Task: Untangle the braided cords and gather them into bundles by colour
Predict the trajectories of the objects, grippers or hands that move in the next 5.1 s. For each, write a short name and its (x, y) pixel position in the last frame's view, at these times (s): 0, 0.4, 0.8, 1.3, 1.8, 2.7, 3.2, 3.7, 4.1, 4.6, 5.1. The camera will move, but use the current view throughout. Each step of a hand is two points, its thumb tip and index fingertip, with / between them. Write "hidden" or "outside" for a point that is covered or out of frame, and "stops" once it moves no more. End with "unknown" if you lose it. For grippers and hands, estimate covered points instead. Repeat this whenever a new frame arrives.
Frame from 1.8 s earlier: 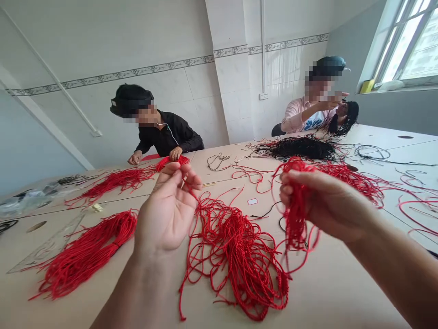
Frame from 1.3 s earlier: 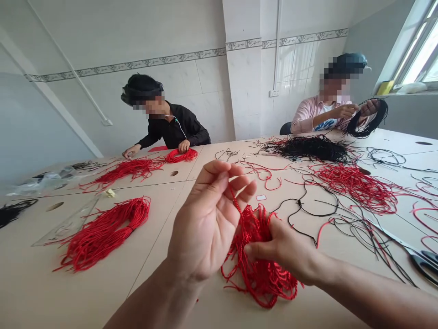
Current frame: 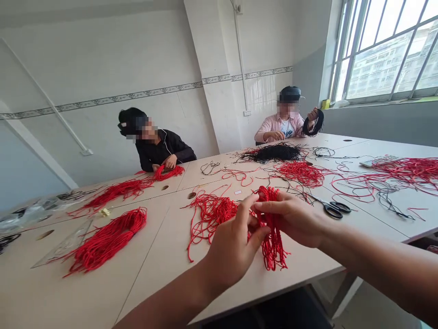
coiled bundle of red cords: (271, 224) (293, 256) (262, 236) (220, 255) (119, 225) (136, 265) (140, 264) stops
right hand: (252, 205)/(257, 205) (288, 272)/(293, 284) (282, 267)/(278, 248) (256, 263)/(272, 249) (135, 218)/(137, 218) (208, 327)/(198, 309) (209, 325)/(199, 303) (209, 310)/(201, 295) (212, 276)/(207, 264) (214, 263)/(212, 252) (214, 263)/(211, 253)

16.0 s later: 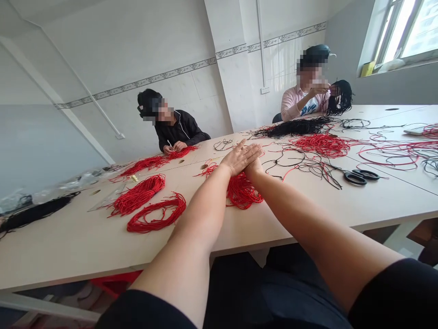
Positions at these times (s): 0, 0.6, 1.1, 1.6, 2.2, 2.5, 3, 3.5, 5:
left hand: (247, 162)/(264, 152) (246, 158)/(260, 155) (242, 160)/(239, 143) unknown

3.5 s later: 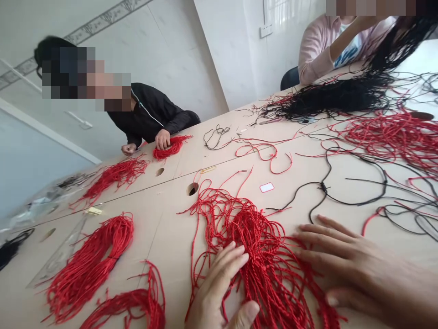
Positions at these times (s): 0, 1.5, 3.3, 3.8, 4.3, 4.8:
left hand: (255, 302)/(247, 257) (249, 285)/(253, 260) unknown

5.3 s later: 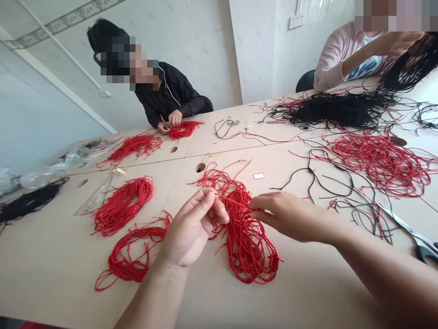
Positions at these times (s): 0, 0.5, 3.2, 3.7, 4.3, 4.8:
tangled bunch of red cords: (243, 228) (254, 234) (190, 200) (207, 202) (226, 219) (225, 219)
right hand: (252, 212)/(260, 223) (265, 190)/(262, 199) (319, 202)/(322, 214) (325, 183)/(330, 172) (265, 217)/(261, 205) (299, 202)/(298, 213)

